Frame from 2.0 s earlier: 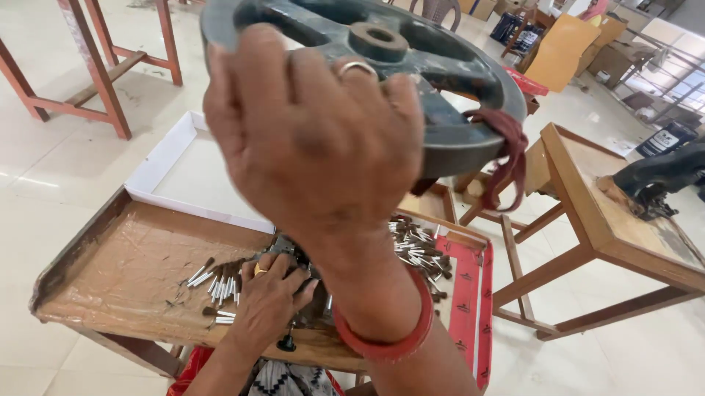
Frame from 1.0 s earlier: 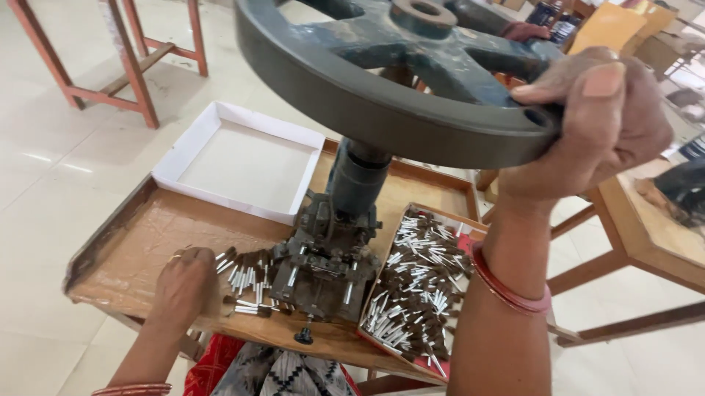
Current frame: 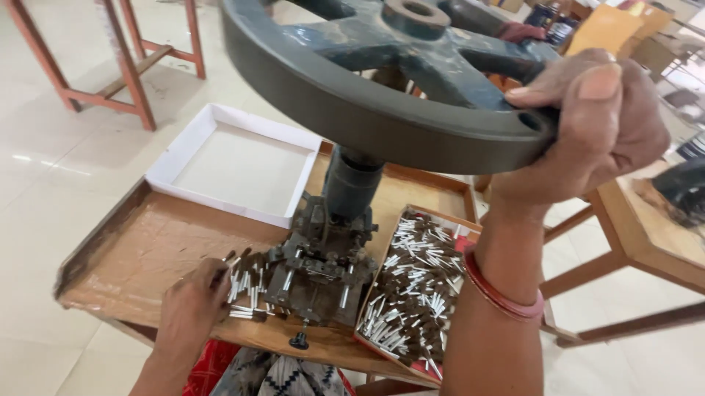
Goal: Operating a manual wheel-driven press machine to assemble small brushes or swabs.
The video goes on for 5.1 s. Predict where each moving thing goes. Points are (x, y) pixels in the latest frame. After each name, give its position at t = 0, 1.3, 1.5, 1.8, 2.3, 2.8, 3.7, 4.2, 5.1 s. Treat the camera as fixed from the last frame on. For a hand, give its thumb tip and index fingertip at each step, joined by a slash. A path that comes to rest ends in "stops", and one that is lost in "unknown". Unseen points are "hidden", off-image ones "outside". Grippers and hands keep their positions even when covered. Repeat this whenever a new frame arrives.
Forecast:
blue-grey press handwheel: (408, 49) (422, 45) (414, 54) (425, 48) (415, 51) (415, 51) (396, 56) (433, 52) (416, 49)
small brush with silver ferrule: hidden (223, 258) (223, 258) (260, 261) (320, 267) hidden hidden hidden hidden
left hand: (231, 277)/(223, 272) (333, 285)/(330, 267) (354, 296)/(372, 282) (249, 263)/(241, 263) (313, 274)/(311, 268) (332, 305)/(327, 262) (345, 287)/(363, 278) (221, 276)/(212, 275) (334, 296)/(326, 254)
right hand: (607, 81)/(551, 103) (509, 95)/(478, 138) (625, 81)/(565, 119) (647, 78)/(575, 108) (629, 78)/(552, 113) (632, 79)/(551, 107) (592, 86)/(527, 111) (607, 105)/(574, 91) (595, 87)/(523, 102)

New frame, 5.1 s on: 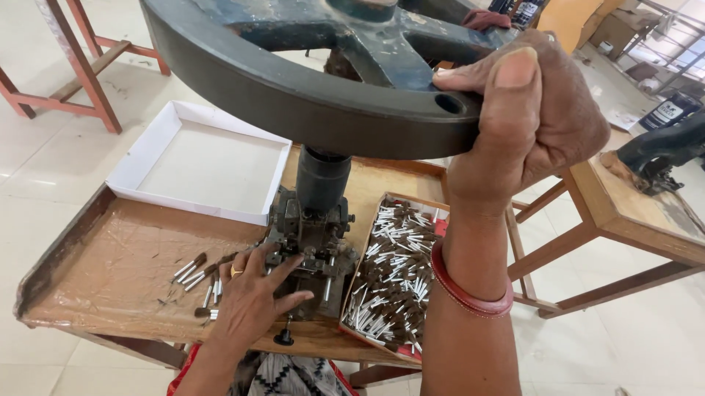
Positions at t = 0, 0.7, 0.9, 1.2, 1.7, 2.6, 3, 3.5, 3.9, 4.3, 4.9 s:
blue-grey press handwheel: (347, 33) (338, 44) (334, 42) (339, 30) (339, 26) (342, 33) (339, 43) (342, 31) (320, 23) (354, 26) (344, 33)
small brush with silver ferrule: hidden hidden hidden (295, 272) (311, 279) hidden hidden hidden hidden hidden hidden
small brush with silver ferrule: hidden hidden hidden hidden hidden hidden hidden (174, 272) (174, 272) (186, 271) (289, 267)
left hand: (309, 295)/(297, 254) (300, 288)/(292, 273) (310, 281)/(296, 262) (299, 278)/(296, 270) (300, 291)/(301, 278) (246, 282)/(243, 273) (300, 280)/(285, 264) (301, 289)/(296, 263) (301, 281)/(312, 266) (187, 270)/(185, 274) (293, 271)/(287, 264)
right hand: (522, 60)/(461, 82) (401, 84)/(389, 121) (522, 62)/(468, 93) (523, 49)/(460, 71) (507, 46)/(451, 76) (554, 53)/(488, 84) (550, 59)/(491, 81) (454, 54)/(421, 101) (485, 67)/(436, 96) (549, 60)/(491, 78) (564, 51)/(490, 82)

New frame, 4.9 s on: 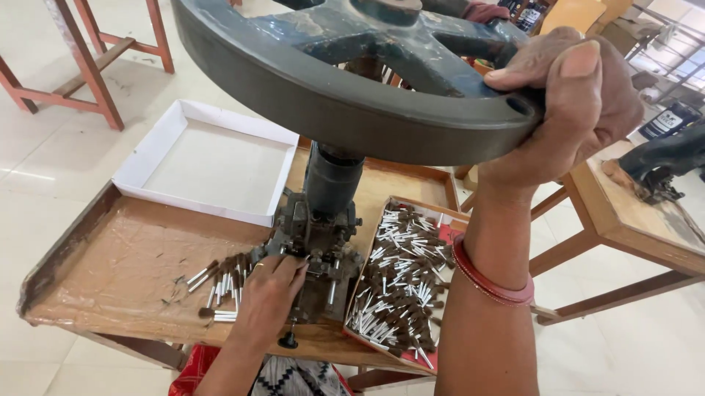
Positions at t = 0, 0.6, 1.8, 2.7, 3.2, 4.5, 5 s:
blue-grey press handwheel: (372, 37) (379, 47) (377, 44) (371, 56) (373, 59) (371, 71) (375, 57)
small brush with silver ferrule: (202, 273) (202, 273) (208, 260) hidden hidden hidden hidden
small brush with silver ferrule: hidden hidden hidden (212, 274) (212, 274) (295, 271) hidden
left hand: (302, 270)/(296, 263) (313, 301)/(305, 267) (202, 267)/(197, 266) (321, 294)/(306, 254) (314, 290)/(307, 267) (291, 285)/(288, 281) (318, 303)/(308, 266)
right hand: (593, 62)/(514, 89) (550, 80)/(488, 115) (518, 88)/(463, 108) (557, 92)/(491, 120) (370, 99)/(374, 143) (558, 117)/(496, 136) (554, 106)/(491, 127)

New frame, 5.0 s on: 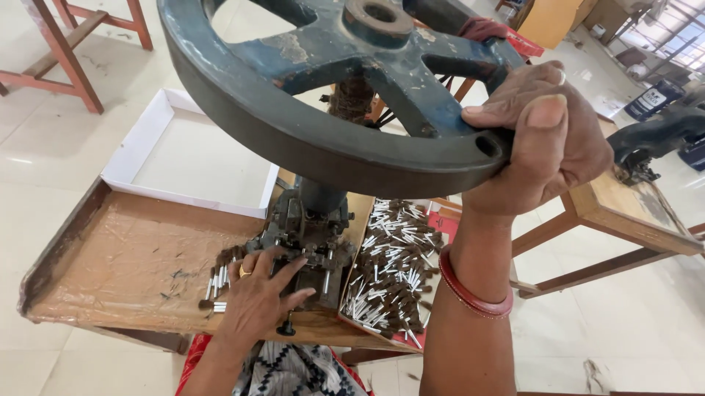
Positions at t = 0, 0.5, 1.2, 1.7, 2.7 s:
blue-grey press handwheel: (366, 55) (341, 70) (392, 57) (370, 59) (366, 69)
small brush with silver ferrule: hidden hidden (213, 276) (285, 266) hidden
left hand: (311, 295)/(300, 260) (311, 280)/(302, 268) (214, 289)/(200, 285) (272, 279)/(271, 269) (306, 290)/(301, 268)
right hand: (547, 108)/(483, 126) (365, 133)/(355, 144) (504, 105)/(461, 122) (568, 97)/(505, 115) (362, 120)/(367, 160)

